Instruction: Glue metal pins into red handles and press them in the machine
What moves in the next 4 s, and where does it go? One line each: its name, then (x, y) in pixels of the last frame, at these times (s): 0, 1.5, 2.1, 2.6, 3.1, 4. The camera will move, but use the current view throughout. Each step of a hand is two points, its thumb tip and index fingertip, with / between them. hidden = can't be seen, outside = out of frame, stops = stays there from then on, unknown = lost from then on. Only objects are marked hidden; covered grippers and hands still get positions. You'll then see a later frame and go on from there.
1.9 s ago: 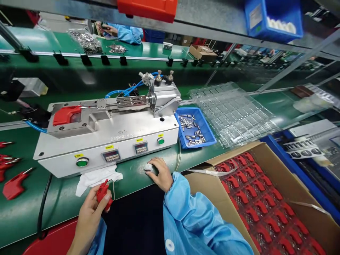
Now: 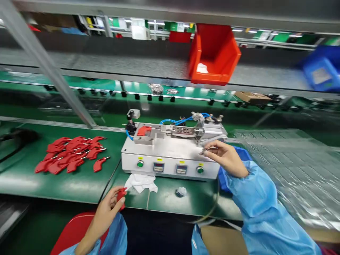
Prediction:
red plastic handle: (143, 130) (180, 147) (178, 151) stops
red plastic handle: (122, 197) (149, 126) (145, 127) (139, 132) stops
left hand: (124, 195)/(122, 188) (145, 127)/(145, 129) (145, 134)/(145, 130) (139, 167)/(140, 165) (177, 200)/(180, 192) (164, 200)/(163, 191)
right hand: (200, 150)/(201, 146) (186, 149)/(184, 146) (209, 172)/(206, 166) (197, 170)/(197, 170) (194, 186)/(196, 173) outside

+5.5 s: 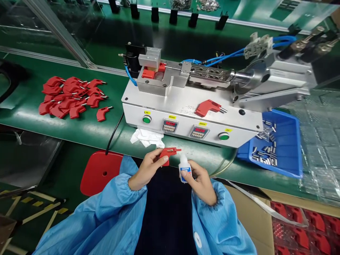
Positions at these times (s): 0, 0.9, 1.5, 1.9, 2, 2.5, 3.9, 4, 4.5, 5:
small white glue bottle: (185, 170) (190, 172) (194, 173) (192, 158) (197, 160) stops
red plastic handle: (151, 72) (151, 72) (151, 72) (151, 72) (151, 72) (151, 72) (158, 69) (158, 68) (214, 77) (213, 104)
red plastic handle: (167, 154) (167, 155) (167, 156) (158, 155) (153, 154) (143, 151) (122, 10) outside (167, 59) (167, 69)
left hand: (169, 155)/(172, 150) (169, 156)/(172, 151) (167, 156)/(171, 152) (162, 155)/(160, 145) (156, 155)/(154, 143) (149, 153)/(146, 140) (120, 11)/outside outside (160, 62)/(161, 60) (163, 79)/(164, 67)
right hand: (180, 170)/(181, 172) (191, 169)/(181, 175) (195, 165)/(185, 169) (188, 161)/(192, 155) (199, 165)/(202, 156) (263, 149)/(259, 144) (166, 67)/(165, 67) (166, 69)/(164, 69) (228, 72)/(225, 74) (218, 104)/(217, 103)

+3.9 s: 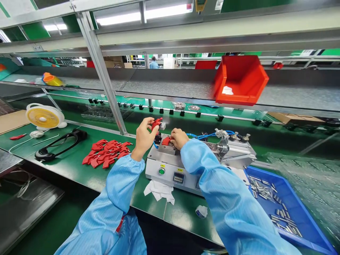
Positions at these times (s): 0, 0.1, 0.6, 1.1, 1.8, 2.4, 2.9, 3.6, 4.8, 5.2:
small white glue bottle: (201, 211) (201, 211) (201, 211) (201, 211) (201, 211) (201, 211) (201, 211) (201, 211) (199, 218) (198, 218)
red plastic handle: (166, 141) (167, 140) (198, 148) (201, 163) (199, 166) stops
red plastic handle: (156, 124) (158, 121) (172, 137) (172, 142) (163, 145) stops
red plastic handle: hidden hidden hidden hidden hidden hidden hidden (202, 248) (171, 208) (172, 209)
left hand: (156, 125)/(155, 121) (158, 122)/(156, 119) (168, 138)/(168, 137) (170, 147)/(170, 140) unknown
right hand: (171, 140)/(170, 140) (171, 141)/(170, 141) (205, 146)/(204, 147) (205, 163)/(204, 163) (213, 195)/(217, 198) outside outside outside/(179, 218) (195, 217)/(196, 223) (195, 219)/(195, 222)

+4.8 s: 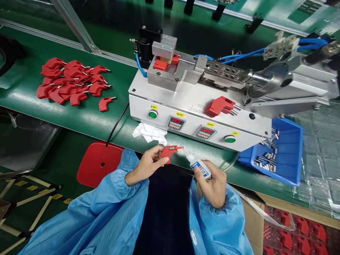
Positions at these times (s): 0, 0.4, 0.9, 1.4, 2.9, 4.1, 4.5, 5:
small white glue bottle: (199, 167) (199, 168) (194, 157) (201, 157) stops
red plastic handle: (163, 64) (163, 64) (163, 64) (163, 64) (170, 60) (194, 100) (194, 100) (200, 97)
red plastic handle: (168, 152) (169, 153) (160, 153) (152, 148) (135, 125) (168, 63) stops
left hand: (171, 157)/(169, 153) (170, 158)/(169, 154) (163, 156)/(160, 150) (156, 153)/(151, 146) (140, 125)/(136, 118) (156, 113)/(158, 110) (156, 112)/(157, 113) (198, 95)/(196, 91)
right hand: (195, 164)/(194, 167) (194, 165)/(193, 165) (188, 159)/(190, 152) (259, 161)/(258, 160) (183, 60)/(177, 60) (248, 137)/(241, 135) (242, 139)/(236, 136) (250, 158)/(245, 152)

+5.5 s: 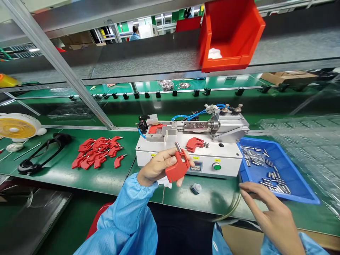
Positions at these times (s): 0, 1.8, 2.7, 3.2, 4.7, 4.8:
small white glue bottle: (196, 188) (196, 188) (186, 197) (186, 198) (197, 191) (197, 191)
red plastic handle: (178, 169) (194, 143) stops
red plastic handle: hidden outside (166, 196) (164, 196) (162, 200) (161, 198)
left hand: (178, 157)/(189, 159) (184, 200)/(189, 198) (169, 195)/(172, 189) (167, 194)/(171, 187) (165, 200)/(168, 192) (162, 198)/(166, 190)
right hand: (243, 192)/(239, 187) outside (182, 200)/(182, 195) (182, 198)/(183, 195) (267, 183)/(261, 182) (265, 180)/(263, 180)

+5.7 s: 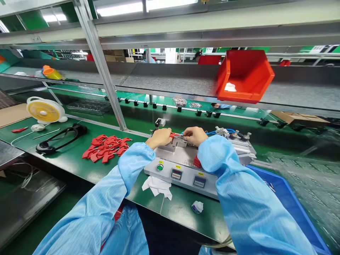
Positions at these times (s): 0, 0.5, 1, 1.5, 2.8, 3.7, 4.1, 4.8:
red plastic handle: (164, 140) (164, 140) (164, 140) (167, 138) (201, 156) (202, 161) stops
red plastic handle: (173, 135) (172, 135) (169, 130) (158, 129) (171, 138) (175, 146) stops
left hand: (169, 137)/(168, 135) (167, 137)/(168, 136) (166, 132)/(167, 130) (161, 131)/(159, 131) (166, 138)/(165, 141) unknown
right hand: (185, 138)/(182, 137) (183, 134)/(182, 132) (181, 136)/(179, 135) (176, 136)/(172, 136) (205, 157)/(204, 156) (212, 193)/(213, 191) outside unknown

